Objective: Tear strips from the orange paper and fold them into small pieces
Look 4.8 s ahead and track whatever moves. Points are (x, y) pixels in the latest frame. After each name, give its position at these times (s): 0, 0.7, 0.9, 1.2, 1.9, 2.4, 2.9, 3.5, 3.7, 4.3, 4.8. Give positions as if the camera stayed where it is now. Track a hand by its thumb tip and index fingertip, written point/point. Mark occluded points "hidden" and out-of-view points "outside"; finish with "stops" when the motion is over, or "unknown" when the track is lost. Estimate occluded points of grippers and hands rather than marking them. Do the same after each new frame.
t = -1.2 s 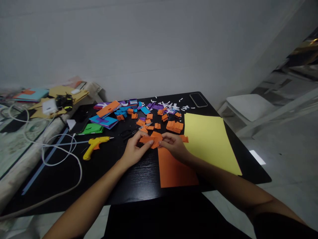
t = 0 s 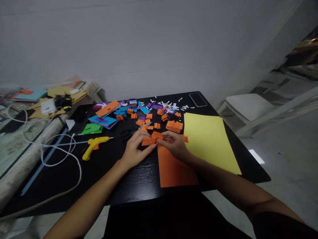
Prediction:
folded orange paper piece: (153, 139) (153, 143) (154, 144) (153, 143) (154, 147) (155, 150) (157, 146) (156, 148) stops
left hand: (155, 145)/(153, 141) (151, 138)/(148, 135) (151, 139)/(149, 135) (153, 142)/(151, 138) (152, 142)/(152, 138) (153, 143)/(154, 140) (153, 142)/(150, 143) (154, 142)/(153, 142) stops
right hand: (157, 142)/(159, 138) (160, 140)/(157, 141) (160, 141)/(156, 142) (156, 143)/(157, 137) (157, 142)/(156, 139) (156, 143)/(156, 140) (155, 143)/(158, 137) (155, 145)/(157, 140) (156, 144)/(157, 140) (160, 143)/(156, 140) (154, 145)/(155, 145)

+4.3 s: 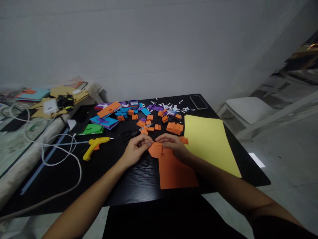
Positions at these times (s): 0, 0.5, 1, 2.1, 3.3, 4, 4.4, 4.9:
left hand: (152, 143)/(153, 144) (152, 144)/(154, 144) (153, 141)/(152, 144) (154, 144)/(151, 136) (152, 145)/(153, 146) (156, 146)/(154, 146) stops
right hand: (161, 145)/(157, 141) (155, 147)/(155, 147) (156, 143)/(157, 147) (155, 150)/(157, 139) (156, 143)/(158, 139) stops

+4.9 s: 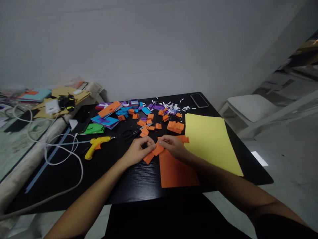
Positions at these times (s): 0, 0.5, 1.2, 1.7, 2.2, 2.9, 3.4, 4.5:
left hand: (156, 145)/(154, 148) (153, 139)/(151, 142) (156, 143)/(151, 148) (156, 144)/(151, 149) (157, 145)/(149, 149) (156, 142)/(149, 149) (157, 142)/(150, 149) (152, 136)/(152, 138)
right hand: (157, 141)/(158, 146) (157, 138)/(157, 142) (156, 142)/(159, 144) (155, 144)/(159, 145) (156, 144)/(161, 146) (156, 143)/(158, 144) (156, 143)/(158, 144) (155, 150)/(156, 141)

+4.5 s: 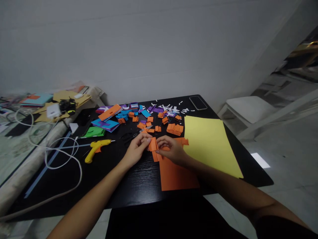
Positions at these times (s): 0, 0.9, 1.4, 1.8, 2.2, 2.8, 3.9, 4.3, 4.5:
folded orange paper piece: (155, 149) (157, 147) (157, 146) (156, 144) (156, 141) (156, 140) (156, 141) (158, 142) (157, 144)
left hand: (152, 138)/(152, 140) (152, 140)/(153, 140) (154, 145)/(155, 145) (151, 144)/(155, 145) (151, 143)/(150, 140) (155, 144)/(151, 142) stops
right hand: (155, 152)/(156, 143) (159, 144)/(160, 143) (160, 144)/(158, 143) (159, 142)/(158, 140) (158, 143)/(161, 135) (157, 144)/(162, 139) (158, 144)/(161, 137) (157, 147)/(160, 142) (157, 147)/(160, 143)

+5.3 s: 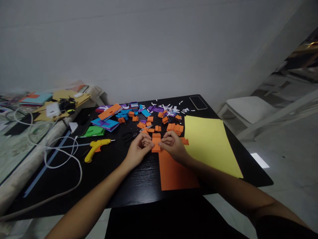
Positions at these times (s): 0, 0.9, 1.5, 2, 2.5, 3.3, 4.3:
left hand: (155, 144)/(152, 140) (152, 144)/(153, 147) (152, 144)/(156, 143) (154, 143)/(152, 139) (154, 145)/(154, 144) (150, 144)/(153, 142) (154, 144)/(154, 147)
right hand: (158, 144)/(163, 139) (160, 145)/(161, 147) (157, 143)/(161, 140) (158, 144)/(162, 137) (158, 146)/(160, 143) (157, 145)/(157, 143) (157, 144)/(158, 146)

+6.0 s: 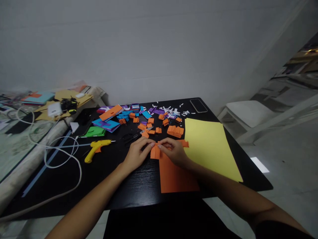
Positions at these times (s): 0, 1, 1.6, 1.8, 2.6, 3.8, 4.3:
left hand: (154, 145)/(156, 144) (160, 155)/(160, 139) (160, 154)/(160, 142) (159, 154)/(160, 142) (154, 147)/(152, 150) (155, 152)/(156, 149) (155, 151)/(154, 149)
right hand: (158, 145)/(159, 145) (162, 143)/(160, 140) (161, 145)/(159, 139) (160, 145)/(159, 139) (159, 145)/(158, 138) (156, 149)/(157, 146) (157, 148)/(157, 145)

